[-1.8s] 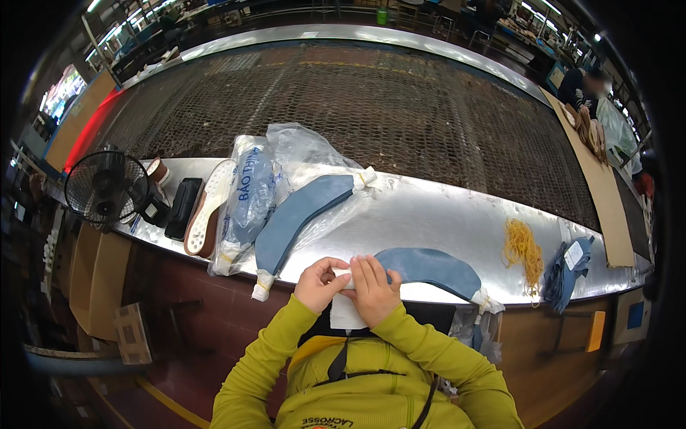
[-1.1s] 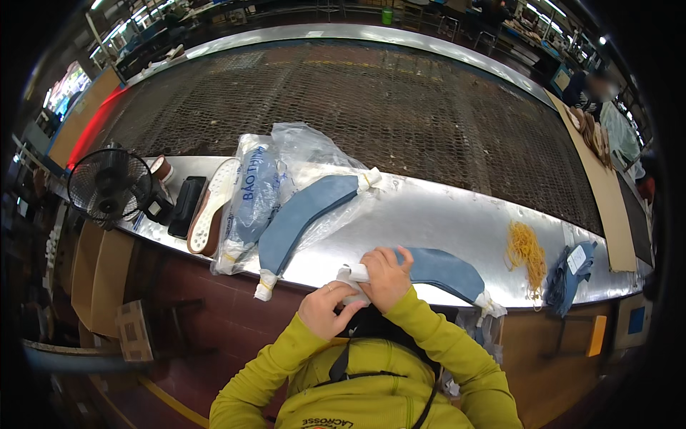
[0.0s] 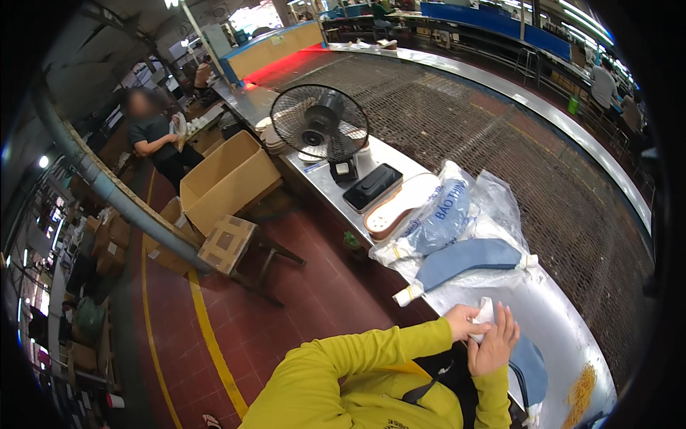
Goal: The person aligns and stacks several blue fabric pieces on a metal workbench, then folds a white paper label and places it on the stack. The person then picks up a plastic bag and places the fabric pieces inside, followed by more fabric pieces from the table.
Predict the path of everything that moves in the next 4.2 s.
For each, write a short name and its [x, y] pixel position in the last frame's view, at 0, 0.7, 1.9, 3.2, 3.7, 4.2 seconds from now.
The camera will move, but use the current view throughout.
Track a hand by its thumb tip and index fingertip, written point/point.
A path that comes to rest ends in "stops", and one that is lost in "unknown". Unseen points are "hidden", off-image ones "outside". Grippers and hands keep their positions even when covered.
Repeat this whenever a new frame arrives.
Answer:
curved blue fabric bundle with wrapped ends: [527, 363] [537, 374] [525, 359] [529, 361] [526, 358] [524, 321]
white wrapping paper: [482, 319] [473, 326] [469, 334] [476, 327] [493, 298] [517, 251]
left hand: [488, 324]/[491, 321] [469, 328]/[474, 320] [461, 333]/[469, 328] [466, 338]/[465, 335] [493, 306]/[495, 305] [519, 254]/[517, 246]
right hand: [475, 340]/[490, 323] [479, 327]/[488, 301] [471, 351]/[475, 343] [477, 341]/[488, 322] [494, 319]/[509, 305] [549, 394]/[553, 393]

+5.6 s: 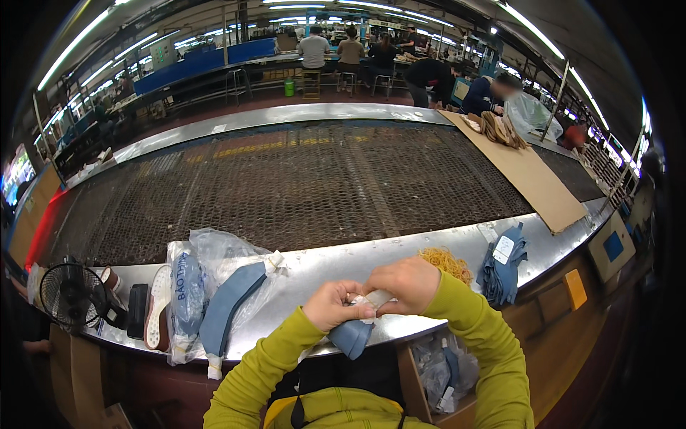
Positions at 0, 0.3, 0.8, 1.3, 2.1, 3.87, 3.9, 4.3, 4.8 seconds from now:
curved blue fabric bundle with wrapped ends: [350, 336] [342, 322] [342, 325] [346, 333] [236, 281] [320, 297] [324, 296] [319, 309] [309, 358]
curved blue fabric bundle with wrapped ends: [224, 304] [224, 304] [224, 304] [224, 304] [224, 304] [315, 307] [320, 306] [312, 313] [307, 364]
white wrapping paper: [371, 302] [354, 275] [342, 282] [367, 286] [161, 290] [341, 367] [345, 366] [358, 356] [375, 344]
clear plastic bag with blue writing: [199, 285] [199, 285] [199, 285] [199, 285] [199, 285] [216, 293] [217, 292] [217, 289] [203, 302]
yellow rubber band: [368, 301] [362, 289] [377, 259] [348, 291] [171, 291] hidden hidden hidden hidden
left hand: [375, 312]/[373, 289] [353, 296]/[347, 263] [342, 296]/[346, 278] [361, 303]/[343, 270] [169, 294]/[162, 279] [275, 259]/[261, 261] [278, 258]/[262, 262] [237, 321]/[231, 294] [251, 373]/[253, 322]
right hand: [381, 316]/[367, 293] [371, 295]/[376, 305] [366, 281]/[366, 240] [352, 300]/[353, 273] [300, 305]/[299, 294] [323, 314]/[325, 273] [328, 313]/[332, 270] [342, 328]/[312, 288] [305, 353]/[273, 337]

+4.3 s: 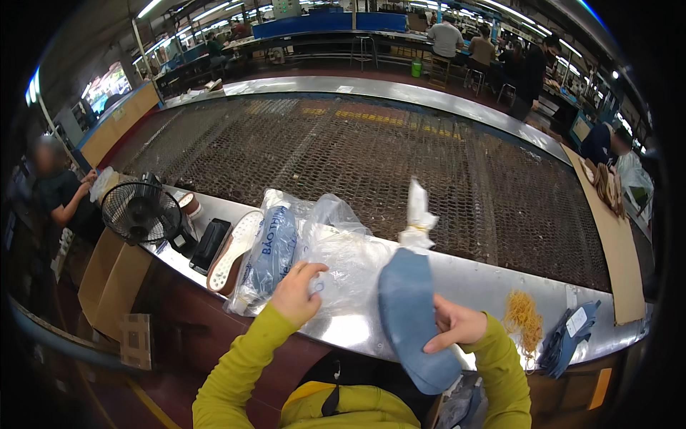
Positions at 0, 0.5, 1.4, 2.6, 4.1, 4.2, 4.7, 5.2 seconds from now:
curved blue fabric bundle with wrapped ends: [408, 316] [371, 357] [288, 275] [287, 265] hidden hidden hidden hidden
curved blue fabric bundle with wrapped ends: [401, 320] [366, 364] [278, 278] [274, 271] hidden hidden hidden hidden
white wrapping paper: [418, 375] [439, 369] hidden hidden hidden hidden hidden hidden
clear plastic bag with blue writing: [305, 253] [288, 265] [291, 264] [297, 271] [305, 239] [308, 243] [335, 271] [335, 271]
stack of blue fabric pieces: [567, 337] [567, 337] [567, 337] [567, 337] [573, 330] [572, 331] [604, 335] [418, 314]
white handwritten label: [576, 322] [576, 322] [576, 322] [576, 322] [578, 317] [578, 317] [531, 317] [421, 305]
yellow rubber band: hidden hidden hidden hidden hidden hidden [590, 327] [418, 304]
left hand: [317, 295]/[322, 266] [310, 354]/[340, 309] [336, 353]/[365, 293] [352, 356]/[393, 300] [308, 283]/[307, 264] [310, 284]/[309, 265] [433, 318]/[441, 301] [405, 286]/[428, 290]
right hand: [422, 345]/[408, 292] [372, 353]/[345, 322] [290, 289]/[292, 277] [340, 255]/[334, 246] [561, 317]/[576, 332] [564, 316]/[580, 331] [587, 334]/[606, 310] [408, 331]/[413, 313]

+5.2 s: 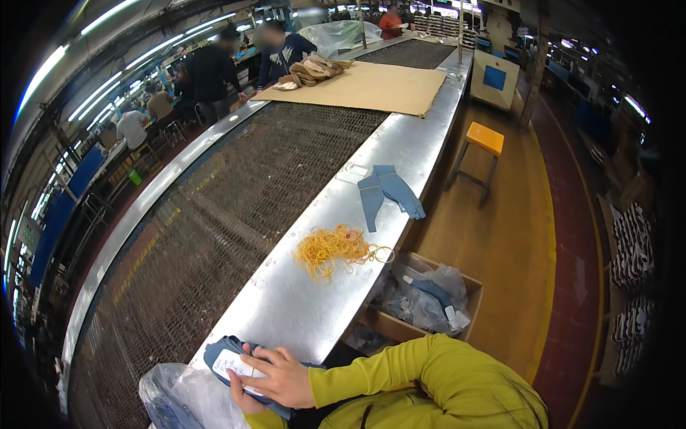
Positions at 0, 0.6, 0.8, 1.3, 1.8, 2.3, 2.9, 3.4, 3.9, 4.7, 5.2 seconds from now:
stack of blue fabric pieces: [249, 373] [266, 385] [277, 389] [259, 369] [249, 366] [234, 378] [233, 384] [232, 381] [236, 386] [237, 333] [213, 324]
white handwritten label: [238, 370] [268, 383] [281, 388] [271, 389] [263, 368] [300, 312] [316, 300] [328, 290] stops
yellow rubber band: [242, 367] [263, 375] [260, 373] [302, 253] hidden hidden hidden hidden hidden hidden hidden
single curved blue fabric piece: hidden hidden hidden hidden hidden hidden [277, 291] [253, 347] hidden hidden hidden
left hand: [223, 369]/[242, 347] [271, 389]/[270, 360] [291, 396]/[284, 359] [284, 398]/[270, 357] [276, 376]/[269, 345] [267, 368]/[276, 350] [257, 365]/[272, 348] [260, 369]/[274, 352] [287, 395]/[267, 346] [260, 360]/[266, 350] [280, 366]/[252, 332]
right hand: [259, 388]/[243, 377] [265, 376]/[275, 377] [261, 363]/[273, 360] [301, 247]/[307, 248] [283, 337]/[270, 318] [313, 284]/[311, 278] [274, 285]/[274, 281] [292, 379]/[273, 368] [261, 318]/[251, 333] [261, 273]/[235, 248] [231, 279]/[224, 243]

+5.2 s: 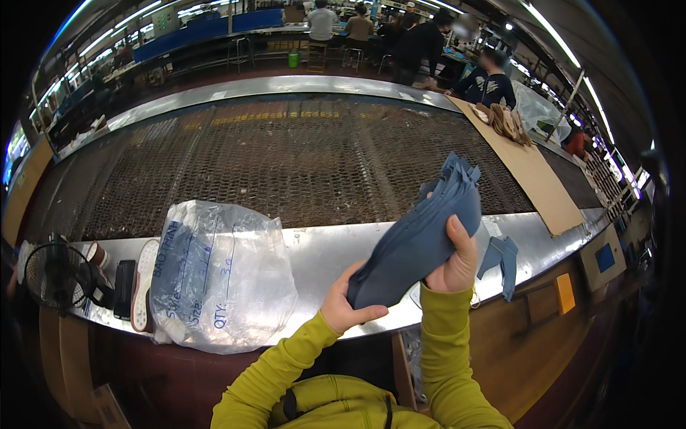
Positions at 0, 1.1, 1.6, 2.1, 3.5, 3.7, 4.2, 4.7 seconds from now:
stack of blue fabric pieces: [418, 238] [324, 260] [314, 263] stops
single curved blue fabric piece: hidden hidden [311, 261] [308, 264] [341, 305] [326, 310] [334, 308] [320, 310]
left hand: [387, 310]/[378, 265] [288, 286]/[283, 260] [260, 283]/[260, 275] [276, 308]/[272, 302] [268, 356]/[269, 350] [262, 352]/[264, 346] [263, 343]/[265, 338] [264, 341]/[256, 334]
right hand: [448, 222]/[449, 192] [409, 249]/[419, 240] [380, 272]/[387, 254] [291, 301]/[283, 288] [319, 344]/[305, 321] [349, 324]/[351, 295] [382, 324]/[393, 304] [373, 321]/[374, 297]

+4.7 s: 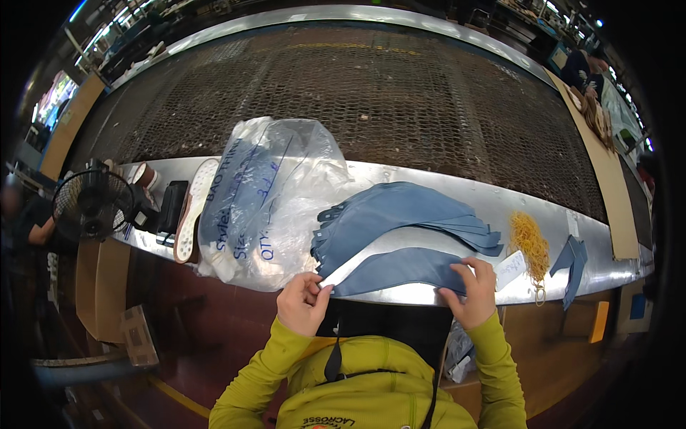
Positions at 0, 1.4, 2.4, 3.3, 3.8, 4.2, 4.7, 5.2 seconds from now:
single curved blue fabric piece: [399, 267] [438, 266] hidden hidden hidden hidden hidden hidden
single curved blue fabric piece: hidden [411, 256] [434, 261] [434, 263] [395, 268] stops
single curved blue fabric piece: hidden hidden hidden hidden [382, 217] [384, 212] [394, 212] [400, 221]
left hand: [327, 289]/[319, 280] [332, 290]/[328, 285] [324, 291]/[321, 297] [337, 299]/[341, 291] [328, 260]/[317, 248] [332, 258]/[323, 248] [334, 256]/[324, 249] [336, 257]/[329, 254]
right hand: [448, 291]/[457, 265] [349, 282]/[336, 272] [459, 279]/[458, 248] [481, 304]/[484, 273] [408, 244]/[404, 218] [424, 233]/[428, 191] [452, 232]/[462, 208] [467, 239]/[471, 223]

